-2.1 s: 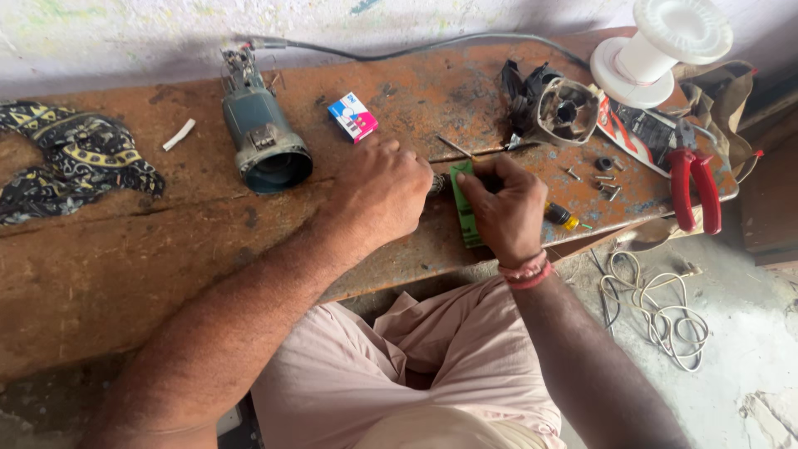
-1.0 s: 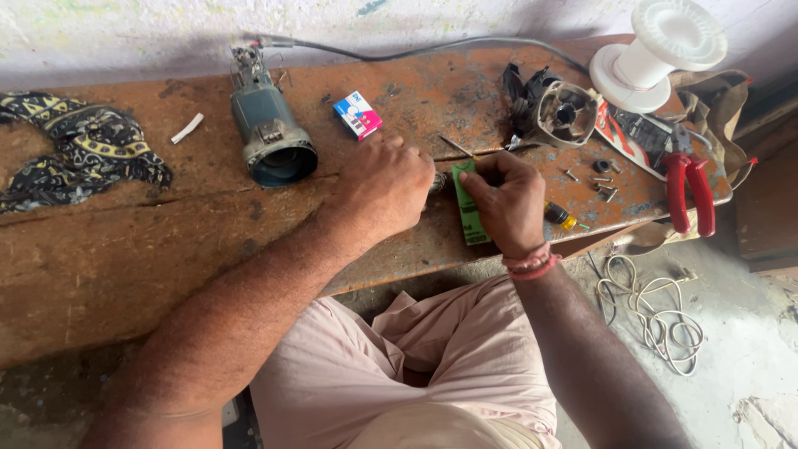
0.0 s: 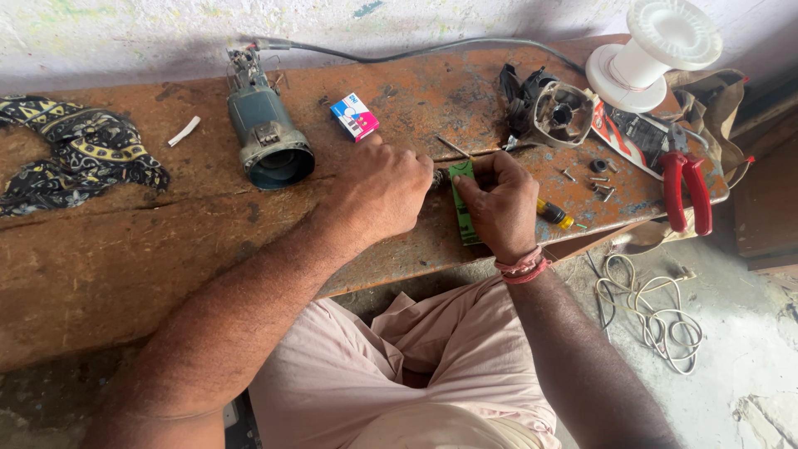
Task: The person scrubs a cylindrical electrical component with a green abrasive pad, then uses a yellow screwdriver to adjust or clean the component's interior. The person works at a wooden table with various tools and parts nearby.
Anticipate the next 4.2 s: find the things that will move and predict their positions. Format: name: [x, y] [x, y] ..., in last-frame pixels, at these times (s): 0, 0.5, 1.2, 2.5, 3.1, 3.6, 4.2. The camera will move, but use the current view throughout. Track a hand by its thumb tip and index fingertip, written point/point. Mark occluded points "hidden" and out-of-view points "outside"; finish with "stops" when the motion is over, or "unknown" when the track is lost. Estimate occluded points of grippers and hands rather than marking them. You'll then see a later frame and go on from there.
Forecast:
left hand: [409, 187]/[404, 182] [410, 186]/[408, 183] [405, 188]/[403, 186] [411, 184]/[418, 170] [405, 186]/[419, 164] [410, 188]/[410, 171] [408, 187]/[415, 170]
right hand: [459, 173]/[471, 170] [454, 166]/[463, 162] [457, 173]/[467, 170] [455, 166]/[467, 164] [479, 163]/[483, 163] [465, 182]/[475, 174] [459, 161]/[471, 154]

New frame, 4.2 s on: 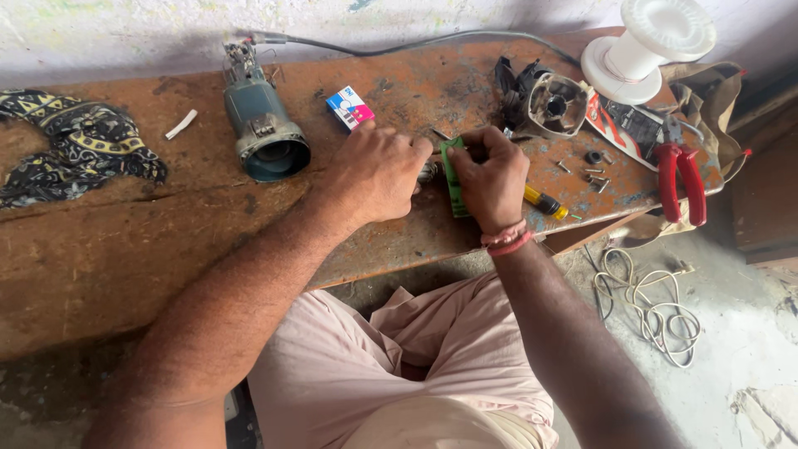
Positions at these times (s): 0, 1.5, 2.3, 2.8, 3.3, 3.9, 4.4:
green abrasive strip: [454, 181] [456, 203] [455, 203] [465, 194] [467, 201] [474, 194] [474, 194]
cylindrical metal motor armature: [426, 171] [426, 176] [423, 175] [425, 175] [426, 174] [434, 153] [430, 159]
left hand: [405, 178]/[411, 160] [407, 184]/[406, 167] [406, 173]/[418, 158] [410, 187]/[412, 146] [413, 187]/[410, 152] [428, 173]/[426, 140] [424, 179]/[422, 139]
right hand: [455, 151]/[466, 144] [460, 172]/[468, 165] [453, 167]/[461, 159] [470, 161]/[476, 157] [472, 167]/[481, 163] [489, 170]/[515, 147] [465, 162]/[467, 149]

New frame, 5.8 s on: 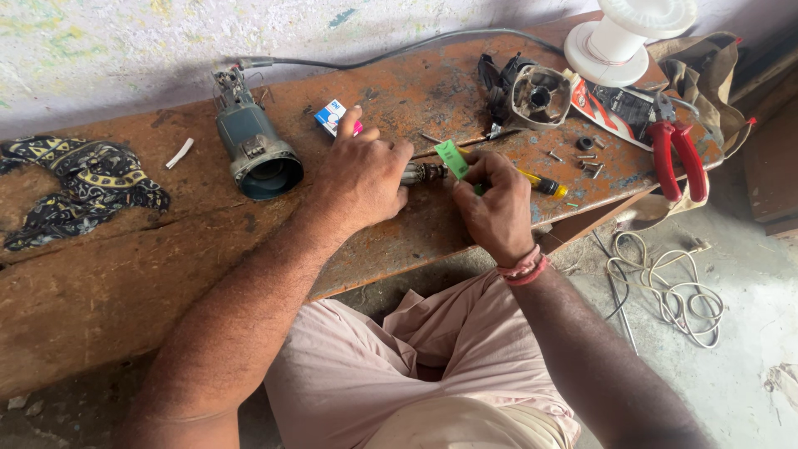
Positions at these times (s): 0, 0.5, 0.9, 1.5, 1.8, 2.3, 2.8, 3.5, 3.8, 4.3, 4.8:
green abrasive strip: [458, 166] [451, 181] [445, 186] [438, 173] [441, 192] [441, 185] [442, 199] [439, 191] [440, 185] [444, 195] [460, 192]
left hand: [403, 191]/[395, 160] [402, 189]/[396, 157] [405, 188]/[397, 160] [400, 186]/[406, 158] [400, 185]/[406, 158] [403, 186]/[409, 162] [402, 190]/[408, 162] [401, 178]/[410, 163] [399, 183]/[410, 167] [397, 185]/[405, 165] [404, 193]/[400, 169]
right hand: [462, 181]/[467, 181] [458, 172]/[477, 139] [443, 168]/[456, 171] [437, 154]/[451, 156] [440, 164]/[453, 166] [442, 162]/[457, 165] [437, 164]/[450, 163] [438, 161]/[451, 164] [442, 160]/[456, 160] [439, 158]/[452, 161] [466, 159]/[471, 163]

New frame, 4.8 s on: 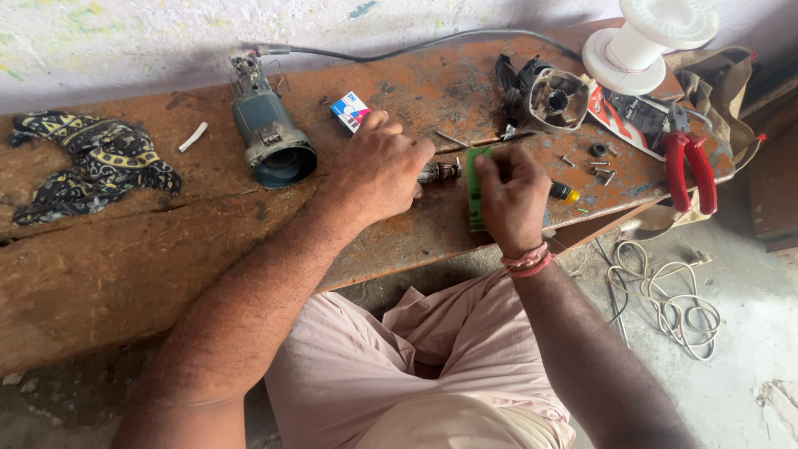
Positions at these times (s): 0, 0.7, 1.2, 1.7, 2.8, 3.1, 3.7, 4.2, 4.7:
green abrasive strip: [475, 190] [455, 197] [453, 182] [452, 202] [453, 192] [454, 199] [456, 187] [455, 200] [456, 188]
right hand: [482, 155]/[486, 161] [458, 159]/[467, 162] [458, 154]/[470, 160] [453, 165]/[466, 167] [457, 156]/[467, 163] [456, 157]/[466, 160] [459, 158]/[470, 164] stops

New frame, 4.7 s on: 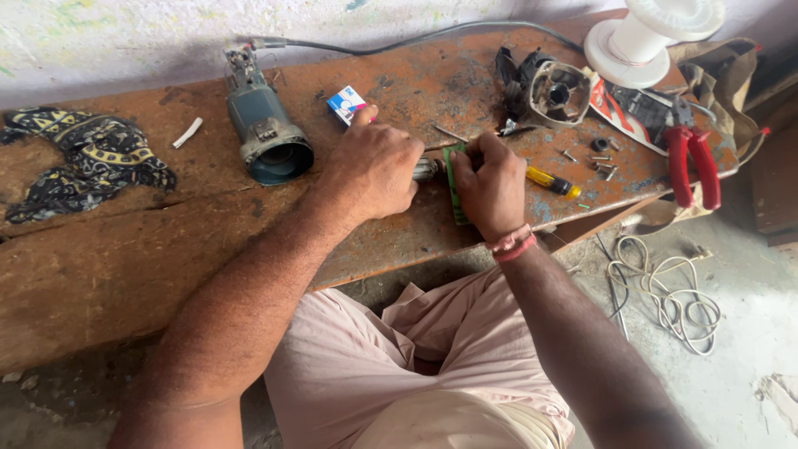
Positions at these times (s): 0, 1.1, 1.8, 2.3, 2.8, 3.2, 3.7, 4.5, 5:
right hand: [458, 158]/[469, 162] [455, 156]/[469, 163] [457, 158]/[467, 165] [455, 160]/[466, 164] [451, 155]/[463, 161] [452, 160]/[464, 166] [482, 167]/[484, 162] [451, 162]/[466, 162] [447, 157]/[458, 157]

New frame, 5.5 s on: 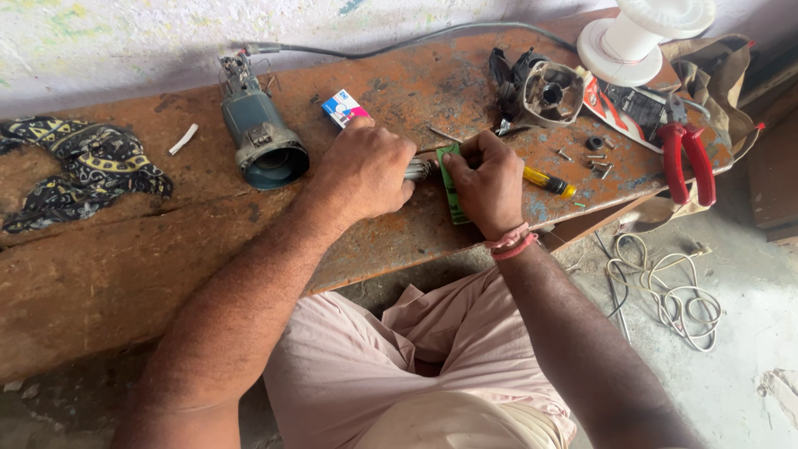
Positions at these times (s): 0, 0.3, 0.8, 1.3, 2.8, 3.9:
left hand: [407, 186]/[395, 167] [407, 186]/[391, 167] [411, 186]/[391, 167] [412, 191]/[392, 166] [402, 171]/[393, 171] [413, 181]/[391, 168]

